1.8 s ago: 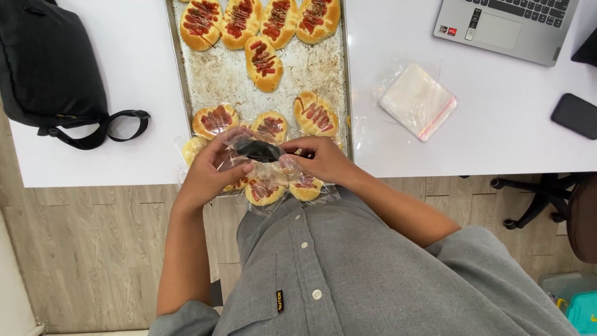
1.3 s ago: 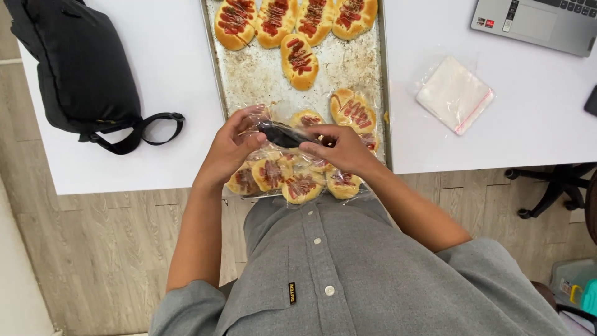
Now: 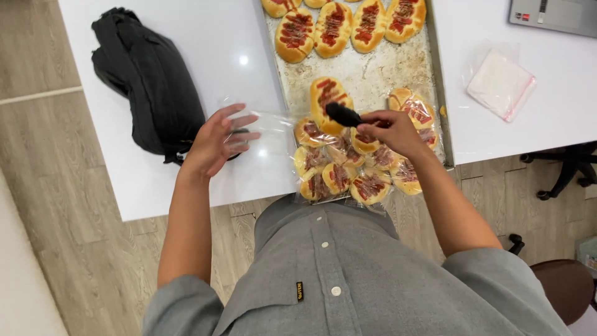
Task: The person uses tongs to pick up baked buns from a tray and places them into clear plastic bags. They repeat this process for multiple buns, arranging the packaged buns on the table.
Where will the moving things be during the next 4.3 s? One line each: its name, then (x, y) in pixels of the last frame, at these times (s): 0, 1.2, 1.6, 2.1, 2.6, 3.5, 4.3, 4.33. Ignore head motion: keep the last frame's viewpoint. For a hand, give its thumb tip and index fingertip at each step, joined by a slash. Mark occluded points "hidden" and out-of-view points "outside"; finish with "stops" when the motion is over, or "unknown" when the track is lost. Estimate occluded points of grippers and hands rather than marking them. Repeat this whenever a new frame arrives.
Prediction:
black tongs: (359, 119) (489, 157) (506, 149) (468, 138) (385, 143) (373, 139) (417, 138) (414, 145)
baked sausage bun: (331, 105) (462, 155) (495, 141) (458, 121) (372, 120) (366, 110) (341, 124) (343, 130)
clear plastic bag: (259, 133) (510, 129) (553, 139) (511, 133) (381, 128) (369, 115) (341, 126) (344, 132)
left hand: (225, 114)/(241, 106) (476, 118)/(447, 75) (520, 115)/(473, 87) (453, 118)/(437, 77) (351, 103)/(354, 75) (352, 108)/(343, 77) (330, 108)/(340, 107) (332, 113)/(344, 112)
right hand: (359, 132)/(360, 118) (485, 169)/(486, 151) (504, 157)/(510, 140) (467, 148)/(471, 130) (384, 154)/(388, 140) (371, 148)/(370, 142) (381, 161)/(411, 141) (380, 164)/(408, 137)

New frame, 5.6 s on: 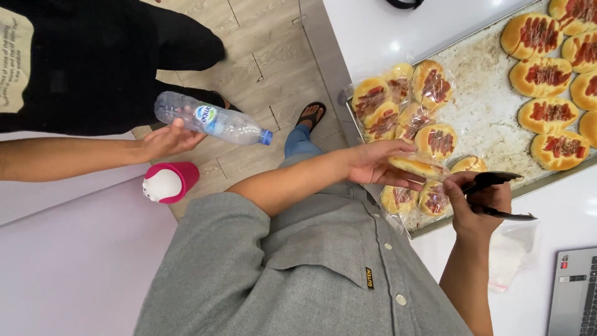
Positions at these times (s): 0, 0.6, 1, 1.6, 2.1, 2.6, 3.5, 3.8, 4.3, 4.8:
black tongs: (494, 196) (547, 174) (503, 161) (382, 140) (391, 142) (370, 137) (397, 139) (395, 143) (394, 166) (406, 179)
baked sausage bun: (417, 166) (487, 135) (458, 136) stops
clear plastic bag: (417, 166) (489, 135) (458, 136) stops
clear plastic water bottle: (213, 119) (213, 119) (302, 146) (345, 137) (352, 161) (340, 165) (360, 173) (359, 177) (359, 179) (368, 188)
blue bottle cap: hidden (294, 96) (294, 96) (294, 96) (294, 96) (317, 86) (384, 135) (384, 141) (413, 147) (417, 172)
left hand: (417, 150)/(425, 169) (338, 138)/(332, 125) (294, 162)/(294, 137) (346, 137)/(335, 120) (301, 96)/(301, 94) (301, 83)/(301, 72) (340, 95)/(347, 83) (342, 102)/(348, 91) (340, 89)/(353, 72) (342, 120)/(354, 98)
right hand: (447, 181)/(470, 182) (511, 157)/(545, 161) (470, 158)/(490, 152) (339, 163)/(368, 140) (350, 164)/(370, 132) (338, 163)/(352, 130) (358, 175)/(368, 124) (360, 177)/(367, 134) (360, 195)/(374, 147) (365, 206)/(385, 155)

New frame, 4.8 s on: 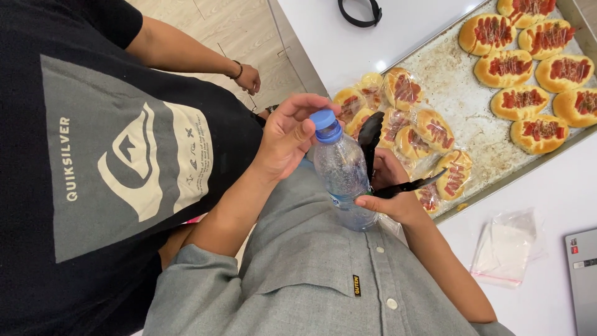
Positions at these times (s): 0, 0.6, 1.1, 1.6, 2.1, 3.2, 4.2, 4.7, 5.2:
black tongs: (382, 170) (393, 172) (384, 159) (386, 155) (468, 168) (409, 148) (350, 110) (360, 148) (359, 148)
clear plastic water bottle: (345, 179) (352, 179) (345, 173) (348, 166) (349, 165) (303, 138) (285, 127) (291, 124) (293, 129)
blue bottle cap: (323, 119) (327, 122) (334, 116) (337, 102) (339, 99) (262, 63) (231, 54) (235, 49) (230, 60)
left hand: (312, 121)/(323, 103) (321, 128)/(331, 106) (325, 117)/(334, 103) (329, 105)/(336, 85) (325, 101)/(343, 87) (257, 70)/(273, 51) (235, 60)/(255, 42) (233, 56)/(245, 37) (228, 65)/(240, 47)
right hand: (349, 200)/(360, 151) (360, 204)/(371, 151) (351, 192)/(361, 147) (356, 181)/(367, 142) (426, 197)/(417, 154) (377, 177)/(376, 146) (316, 150)/(308, 114) (324, 180)/(340, 147) (322, 188)/(339, 145)

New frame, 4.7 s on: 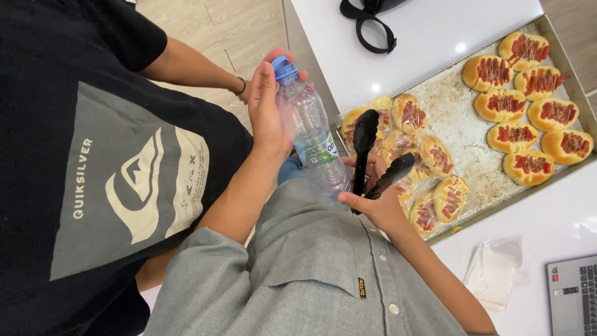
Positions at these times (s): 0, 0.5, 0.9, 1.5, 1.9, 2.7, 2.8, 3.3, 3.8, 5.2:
black tongs: (376, 166) (375, 166) (373, 171) (374, 172) (378, 170) (400, 187) (405, 202) (455, 212) (417, 262) outside
clear plastic water bottle: (313, 137) (315, 142) (315, 144) (317, 145) (320, 144) (351, 144) (359, 148) (405, 135) (420, 201) outside
blue bottle cap: (281, 63) (277, 70) (275, 76) (271, 77) (279, 80) (309, 74) (326, 73) (382, 57) (436, 131) hidden
left hand: (267, 68)/(280, 52) (261, 76)/(275, 60) (274, 89)/(275, 66) (267, 82)/(273, 64) (267, 80)/(277, 66) (319, 73)/(331, 55) (341, 68)/(355, 54) (458, 49)/(467, 48) (504, 194)/(515, 187) outside
right hand: (340, 194)/(355, 163) (336, 201)/(354, 162) (337, 202)/(356, 165) (338, 202)/(360, 164) (342, 198)/(365, 161) (408, 181)/(378, 173) (404, 183)/(370, 174) (443, 201)/(445, 193) (425, 260)/(410, 237) outside

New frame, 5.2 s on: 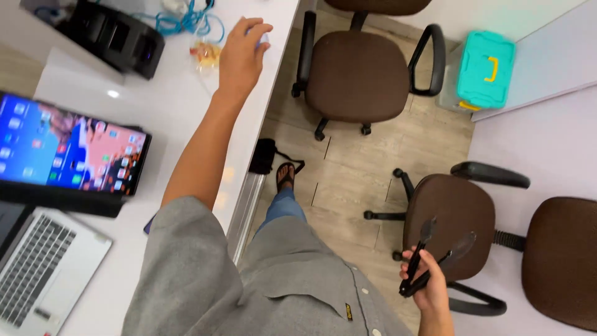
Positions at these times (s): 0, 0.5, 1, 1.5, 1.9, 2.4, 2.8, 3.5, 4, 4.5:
black tongs: (431, 257) (438, 164) (418, 72) (296, 200) outside outside outside outside outside outside
clear plastic water bottle: (256, 39) outside hidden hidden hidden hidden hidden hidden hidden hidden
left hand: (263, 43)/(270, 31) outside (320, 176)/(317, 176) (335, 260)/(341, 266) outside outside outside outside outside outside
right hand: (422, 250)/(413, 249) (426, 161)/(419, 164) (407, 76)/(405, 85) (298, 215)/(302, 212) outside outside outside outside outside outside

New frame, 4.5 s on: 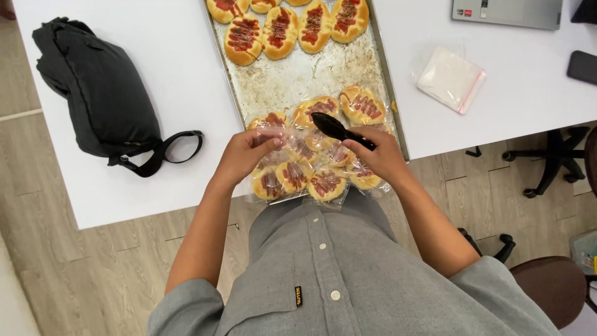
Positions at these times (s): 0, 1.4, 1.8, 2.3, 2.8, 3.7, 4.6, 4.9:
black tongs: (345, 133) (336, 152) (325, 169) (314, 158) (309, 152) (354, 104) (379, 90) (371, 58)
clear plastic bag: (300, 147) (311, 148) (316, 172) (303, 159) (293, 150) (211, 131) (221, 136) (214, 160)
left hand: (280, 143)/(282, 132) (302, 147)/(311, 134) (321, 163)/(331, 151) (290, 155)/(294, 127) (253, 138)/(249, 119) (199, 130)/(198, 119) (207, 128)/(212, 114) (202, 149)/(207, 137)
right hand: (343, 142)/(345, 131) (339, 160)/(340, 134) (327, 174)/(325, 145) (321, 168)/(324, 129) (309, 162)/(318, 125) (353, 94)/(351, 100) (378, 79)/(364, 101) (370, 43)/(363, 63)

